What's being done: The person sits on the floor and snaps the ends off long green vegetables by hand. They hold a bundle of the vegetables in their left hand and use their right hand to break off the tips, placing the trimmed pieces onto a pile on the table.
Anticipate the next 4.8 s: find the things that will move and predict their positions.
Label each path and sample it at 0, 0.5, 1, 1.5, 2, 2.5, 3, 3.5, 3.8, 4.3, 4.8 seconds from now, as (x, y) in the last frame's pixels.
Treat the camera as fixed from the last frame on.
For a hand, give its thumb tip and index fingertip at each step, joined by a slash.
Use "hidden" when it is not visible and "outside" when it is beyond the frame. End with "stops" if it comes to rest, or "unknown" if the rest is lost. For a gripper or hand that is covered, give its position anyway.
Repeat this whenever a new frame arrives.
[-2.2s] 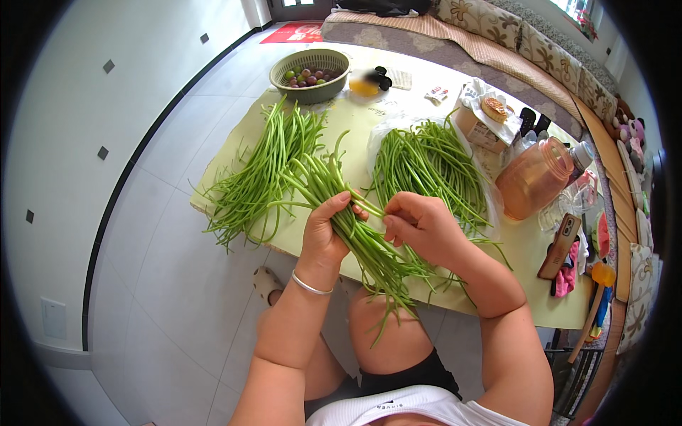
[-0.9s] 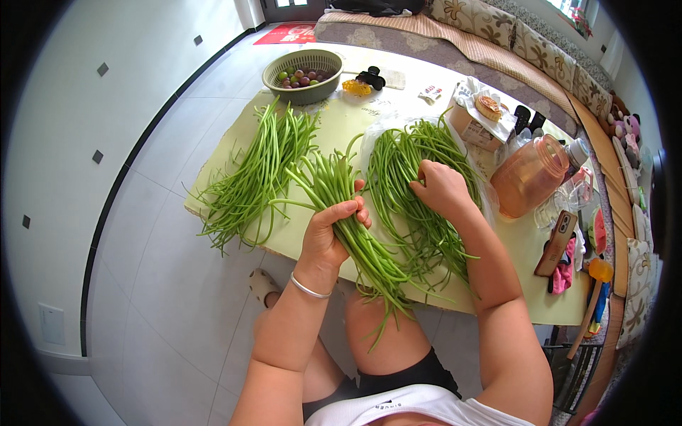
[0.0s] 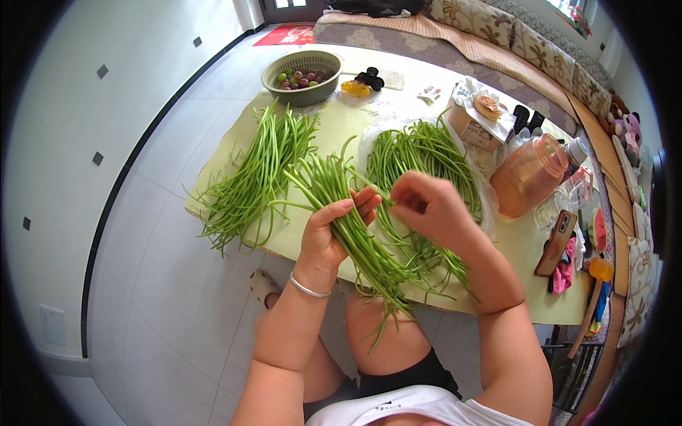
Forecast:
bundle of long green vegetable stalks: (347, 226) (342, 223) (356, 229) (357, 229) (316, 225) (344, 224) (353, 229) (324, 225) (305, 225) (351, 232) (358, 233)
left hand: (349, 200)/(354, 190) (336, 199)/(350, 179) (358, 205)/(364, 188) (358, 204)/(359, 188) (292, 187)/(302, 172) (337, 193)/(346, 181) (346, 199)/(363, 193) (306, 191)/(317, 183) (283, 190)/(299, 171) (345, 200)/(358, 201) (357, 203)/(368, 200)
right hand: (394, 212)/(400, 198) (411, 190)/(422, 187) (385, 212)/(394, 209) (377, 230)/(390, 228) (415, 186)/(429, 186) (426, 171)/(429, 172) (386, 242)/(389, 227) (400, 228)/(413, 225) (421, 186)/(431, 185) (427, 183)/(432, 180) (405, 200)/(416, 195)

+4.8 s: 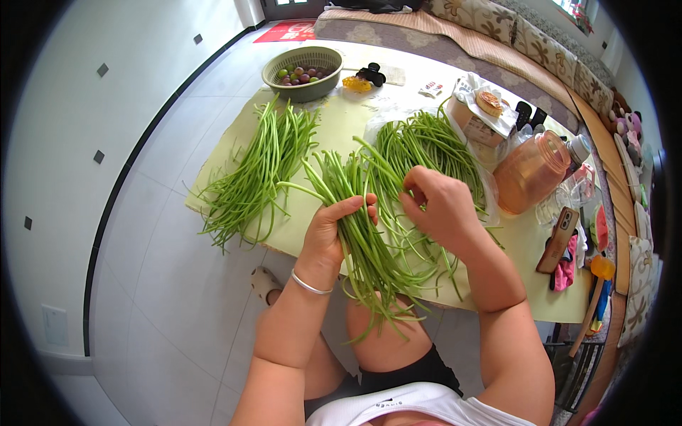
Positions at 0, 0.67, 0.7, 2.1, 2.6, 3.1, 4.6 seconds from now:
bundle of long green vegetable stalks: (357, 229) (340, 222) (336, 222) (284, 297) (285, 324) (280, 317) (285, 323)
left hand: (356, 199)/(367, 196) (330, 192)/(338, 184) (325, 191)/(334, 182) (243, 262)/(252, 241) (247, 303)/(254, 287) (246, 294)/(251, 283) (263, 302)/(274, 278)
right hand: (404, 196)/(415, 191) (381, 219)/(389, 213) (382, 221)/(389, 215) unknown

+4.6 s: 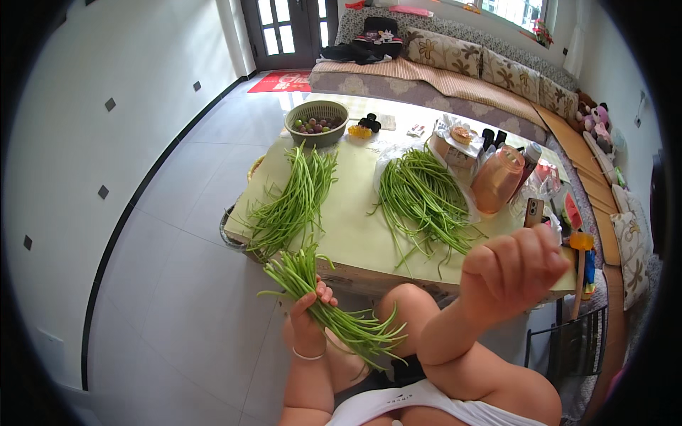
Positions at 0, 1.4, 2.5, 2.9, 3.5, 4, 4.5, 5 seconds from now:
bundle of long green vegetable stalks: (330, 311) (296, 196) hidden hidden hidden hidden hidden hidden
heap of green stalks on a plastic bag: (422, 199) (422, 199) (413, 205) (426, 214) stops
left hand: (312, 295)/(317, 277) (335, 194)/(313, 165) (449, 218)/(439, 197) (413, 205)/(407, 192) (379, 219)/(370, 215) (396, 221)/(394, 216) (390, 209)/(383, 205) (398, 222)/(395, 216)
right hand: (570, 253)/(554, 265) (403, 201)/(391, 206) (435, 195)/(425, 197) (431, 197)/(421, 198) (401, 205)/(397, 204) (395, 208)/(386, 208) (404, 209)/(398, 205) (414, 203)/(406, 196)

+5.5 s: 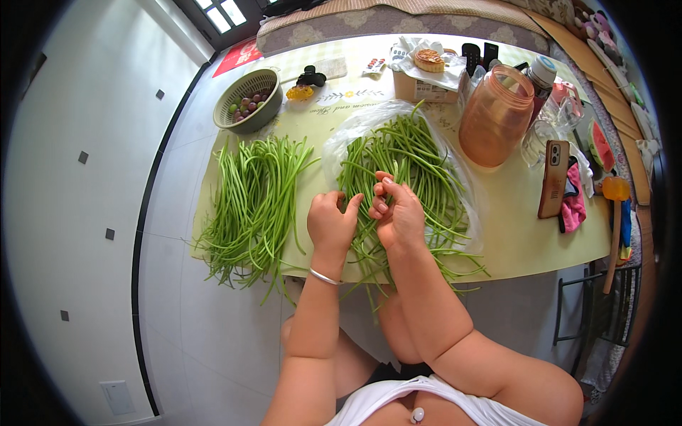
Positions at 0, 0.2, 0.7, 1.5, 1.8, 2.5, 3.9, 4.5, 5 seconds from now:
small bunch of long green vegetable stalks: (382, 211) (380, 213) (372, 215) (363, 217) (358, 216) (354, 217) (387, 208) (374, 210) (366, 215)
left hand: (355, 197)/(342, 199) (356, 198)/(344, 200) (330, 207)/(324, 207) (347, 199)/(345, 203) (339, 199)/(332, 192) (345, 201)/(347, 197) (344, 201)/(334, 197) (333, 210)/(326, 206) (334, 208)/(326, 207)
right hand: (386, 180)/(383, 175) (380, 183)/(377, 177) (369, 189)/(359, 180) (356, 194)/(353, 184) (354, 196)/(350, 187) (349, 191)/(336, 191) (391, 178)/(385, 180) (372, 188)/(368, 184) (360, 195)/(355, 186)

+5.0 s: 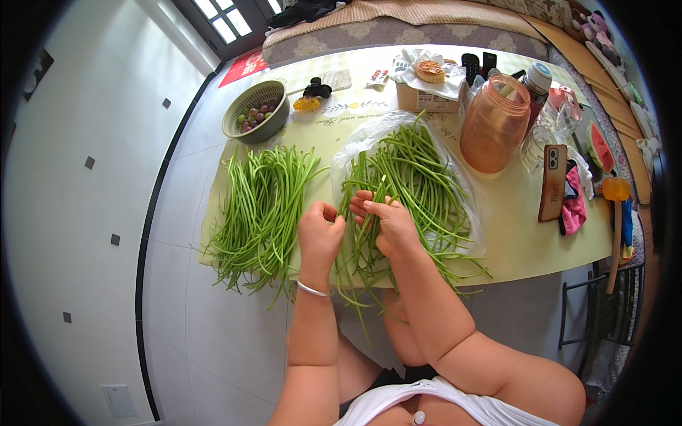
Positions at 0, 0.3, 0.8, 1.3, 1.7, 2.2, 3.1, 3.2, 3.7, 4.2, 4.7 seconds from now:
small bunch of long green vegetable stalks: (371, 222) (370, 223) (372, 223) (374, 218) (374, 220) (382, 217) (378, 218) (381, 218) (379, 219) (377, 217) (386, 215)
left hand: (340, 216)/(332, 215) (350, 221)/(335, 220) (335, 222)/(326, 218) (321, 217)/(328, 211) (349, 213)/(352, 209) (339, 207)/(346, 206) (342, 205)/(348, 204) (336, 203)/(344, 202) (343, 210)/(350, 215) (344, 215)/(351, 218) (351, 202)/(352, 188)
right hand: (365, 202)/(360, 194) (364, 203)/(358, 195) (367, 201)/(362, 194) (371, 196)/(366, 188) (369, 193)/(369, 187) (387, 185)/(383, 184) (381, 190)/(378, 186) (389, 188)/(386, 184) (372, 190)/(368, 186) (375, 188)/(370, 183) (396, 179)/(391, 181)

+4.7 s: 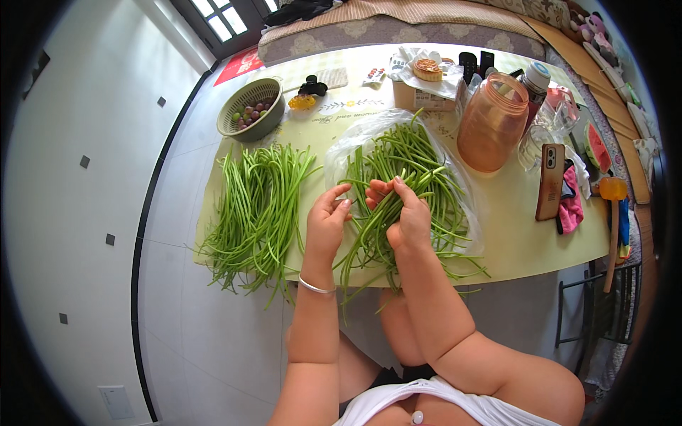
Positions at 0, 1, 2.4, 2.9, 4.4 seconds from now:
small bunch of long green vegetable stalks: (384, 213) (381, 213) (260, 248) (308, 226) (246, 264)
left hand: (349, 200)/(349, 186) (360, 205)/(361, 183) (228, 214)/(236, 205) (312, 200)/(323, 191) (202, 230)/(213, 223)
right hand: (394, 178)/(389, 179) (369, 195)/(369, 186) (382, 200)/(394, 185) (368, 203)/(364, 182) (357, 238)/(349, 234)

